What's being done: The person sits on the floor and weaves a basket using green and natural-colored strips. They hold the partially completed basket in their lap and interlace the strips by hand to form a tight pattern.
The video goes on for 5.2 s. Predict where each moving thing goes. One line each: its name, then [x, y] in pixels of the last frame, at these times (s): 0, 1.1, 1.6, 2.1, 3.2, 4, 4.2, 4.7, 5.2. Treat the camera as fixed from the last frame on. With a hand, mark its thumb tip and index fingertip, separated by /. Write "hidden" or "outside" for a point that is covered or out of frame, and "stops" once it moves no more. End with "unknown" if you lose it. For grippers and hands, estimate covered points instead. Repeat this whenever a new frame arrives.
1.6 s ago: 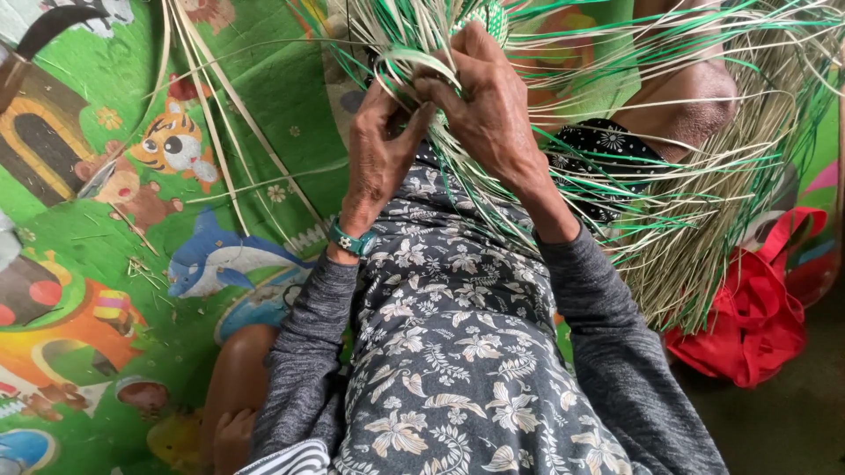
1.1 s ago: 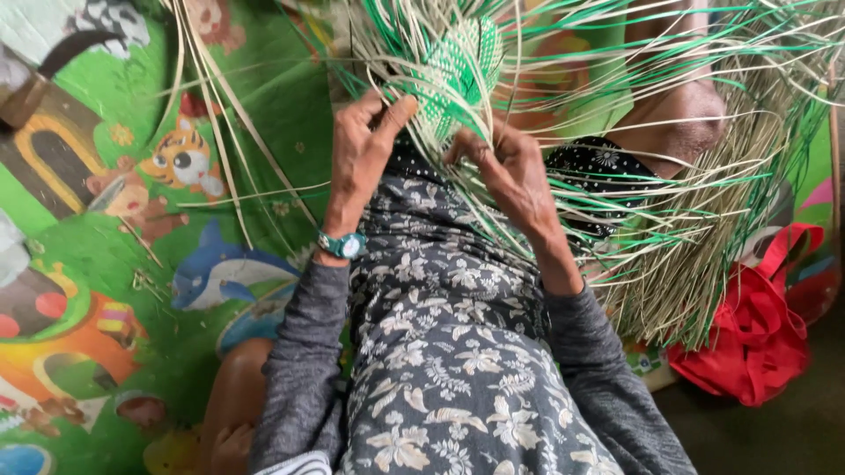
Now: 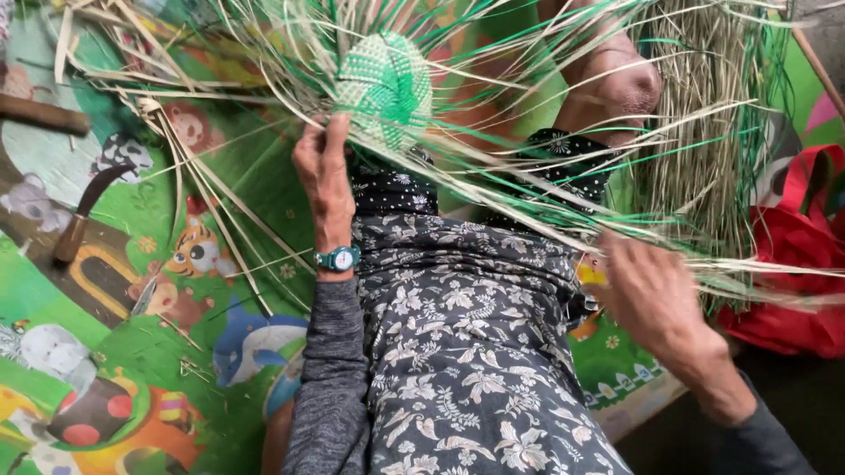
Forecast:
green and natural partly woven basket: [384, 92] [399, 107] [410, 97] [421, 69] [414, 70] [394, 64] [397, 64] [388, 80] [384, 73]
left hand: [343, 117]/[346, 124] outside [370, 143]/[379, 153] [398, 128]/[396, 136] [393, 113]/[395, 111] [378, 107]/[331, 81] [381, 99]/[334, 72] [384, 103]/[337, 78] [355, 155]/[333, 125]
right hand: [586, 288]/[604, 231] [427, 208]/[398, 159] [437, 212]/[413, 161] [406, 201]/[427, 154] [408, 147]/[418, 116] [359, 108]/[366, 100] [351, 109]/[366, 113] [264, 310]/[254, 301] [384, 162]/[372, 105]

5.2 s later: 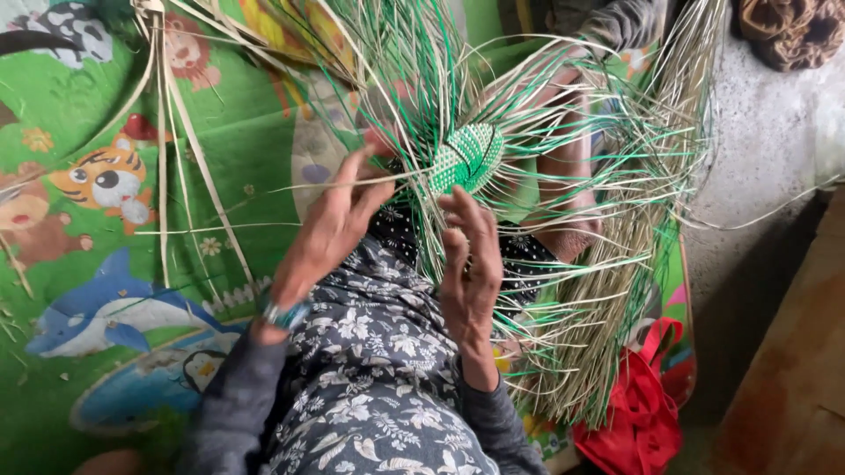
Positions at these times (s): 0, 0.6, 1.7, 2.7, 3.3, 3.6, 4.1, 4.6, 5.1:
left hand: [394, 201]/[379, 163] [448, 239]/[428, 130] [465, 240]/[443, 146] [387, 186]/[388, 186] [415, 192]/[414, 201] [421, 188]/[419, 192] [442, 186]/[438, 204] [445, 193]/[442, 209] [442, 202]/[445, 208]
right hand: [456, 233]/[460, 183] [407, 253]/[453, 208] [453, 259]/[516, 219] [467, 237]/[460, 218] [450, 226]/[430, 225] [476, 223]/[460, 216] [436, 172]/[439, 175] [442, 181]/[441, 186] [472, 229]/[462, 237]

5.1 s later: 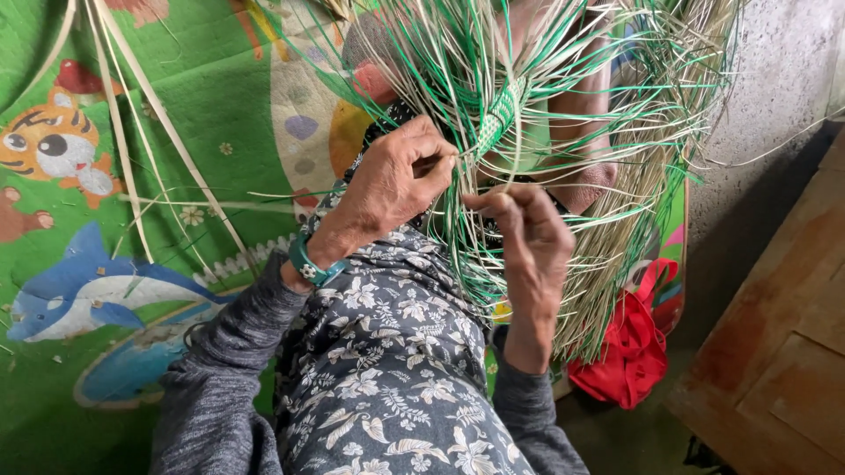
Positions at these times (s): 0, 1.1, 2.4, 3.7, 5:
left hand: [454, 160]/[458, 167] [476, 170]/[479, 178] [462, 169]/[456, 172] [449, 159]/[439, 167] [453, 154]/[453, 166]
right hand: [496, 197]/[482, 204] [471, 188]/[472, 195] [462, 187]/[467, 191] [483, 139]/[494, 134] [479, 179]/[475, 181]

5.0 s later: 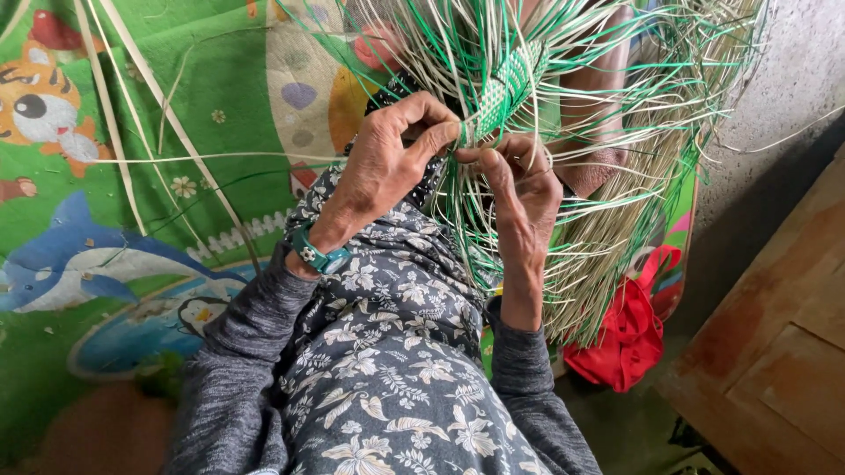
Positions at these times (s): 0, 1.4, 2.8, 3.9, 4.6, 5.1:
left hand: [457, 123]/[456, 137] [450, 122]/[452, 126] [474, 141]/[474, 147] [473, 142]/[457, 156] [470, 137]/[459, 153] [469, 131]/[464, 145]
right hand: [484, 152]/[479, 154] [460, 160]/[465, 148] [494, 163]/[498, 143] [468, 135]/[481, 115] [528, 210]/[525, 211] [480, 167]/[486, 177]

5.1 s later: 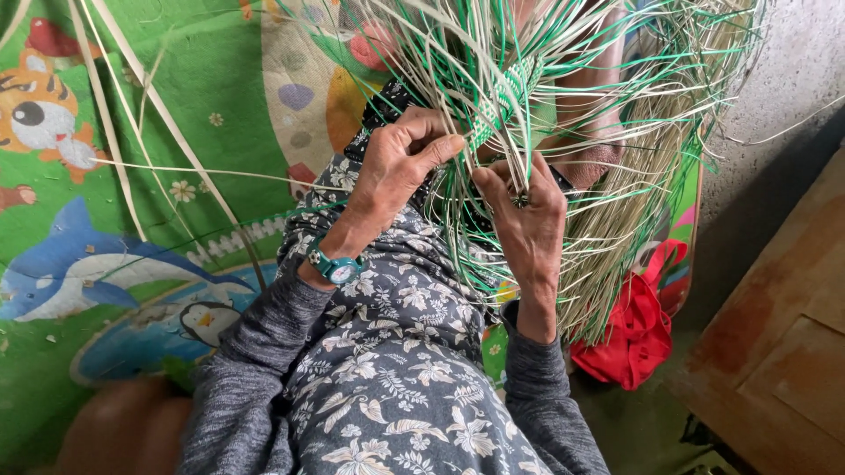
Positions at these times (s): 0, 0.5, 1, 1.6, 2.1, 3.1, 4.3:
right hand: [475, 170]/[482, 179] [467, 168]/[467, 169] [468, 136]/[471, 144] [445, 123]/[450, 113] [477, 168]/[473, 174] [476, 146]/[479, 155] [459, 120]/[473, 132]

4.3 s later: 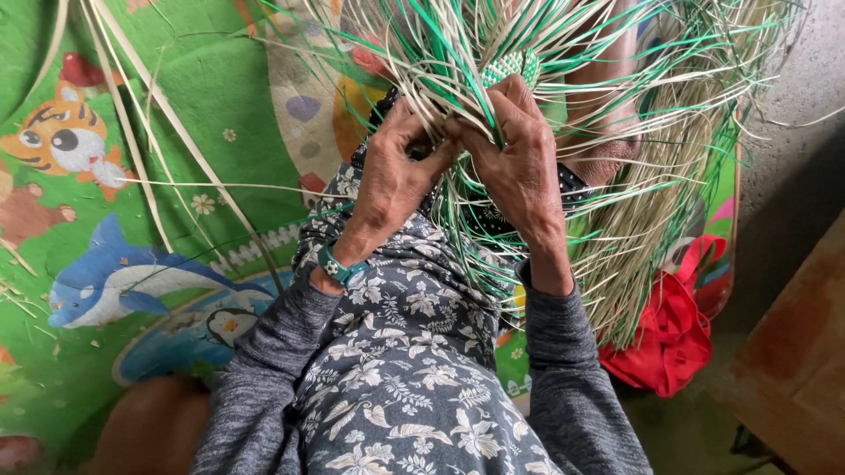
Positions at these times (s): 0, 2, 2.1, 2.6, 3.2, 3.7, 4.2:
green and natural partly woven basket: [502, 84] [489, 99] [490, 100] [499, 109] [503, 96] stops
left hand: [463, 139]/[452, 147] outside/[339, 0] [399, 124]/[406, 103] [466, 129]/[467, 116] [445, 120]/[435, 117] [446, 117]/[438, 126] [448, 124]/[412, 99]
right hand: [447, 119]/[463, 131] [464, 239]/[477, 186] [457, 238]/[469, 185] [500, 200]/[526, 153] [456, 136]/[434, 103] [458, 136]/[445, 105] [453, 130]/[447, 117]

